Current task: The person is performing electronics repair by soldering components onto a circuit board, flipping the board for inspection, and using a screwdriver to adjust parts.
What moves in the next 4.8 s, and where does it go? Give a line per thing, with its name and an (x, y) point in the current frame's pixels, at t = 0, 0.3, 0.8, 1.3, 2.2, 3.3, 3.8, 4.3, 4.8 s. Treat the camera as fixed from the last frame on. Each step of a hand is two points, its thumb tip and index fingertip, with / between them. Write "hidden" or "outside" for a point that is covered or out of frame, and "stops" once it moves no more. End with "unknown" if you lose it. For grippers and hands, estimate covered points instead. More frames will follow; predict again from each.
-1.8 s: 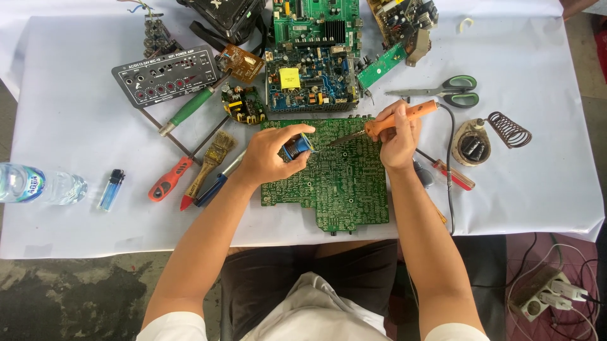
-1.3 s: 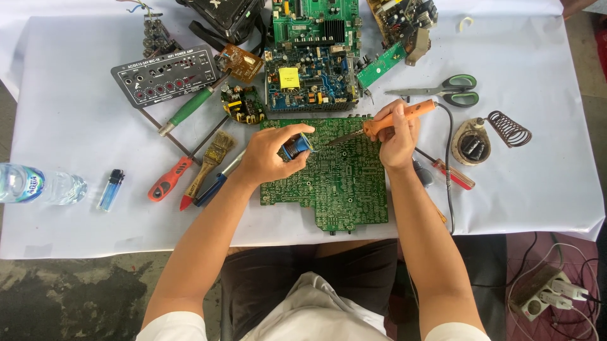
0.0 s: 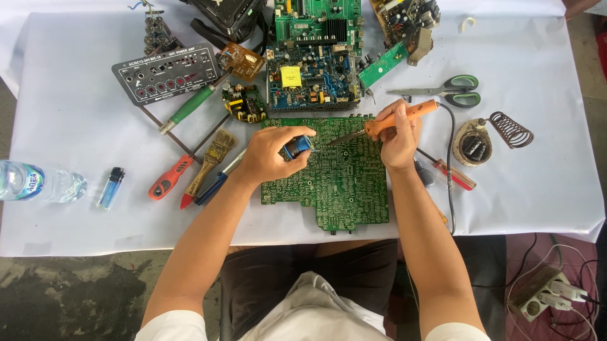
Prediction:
right hand: (402, 107)/(377, 118) (403, 107)/(379, 118) (401, 107)/(377, 117) (399, 107)/(374, 118) (417, 104)/(389, 118) stops

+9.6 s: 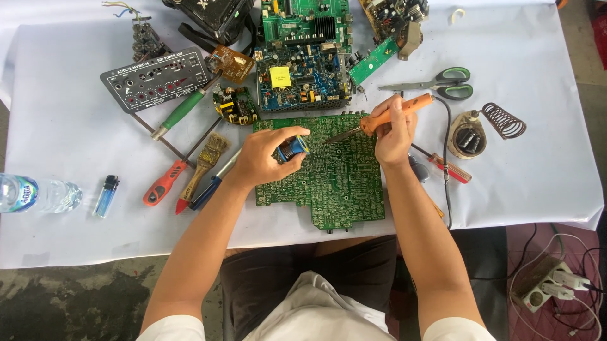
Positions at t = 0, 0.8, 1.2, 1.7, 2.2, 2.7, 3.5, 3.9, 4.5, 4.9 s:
right hand: (402, 101)/(375, 116) (398, 101)/(374, 116) (398, 101)/(374, 116) (399, 102)/(375, 116) (397, 102)/(372, 115) (395, 101)/(370, 116) (393, 101)/(369, 116) (390, 102)/(366, 116) stops

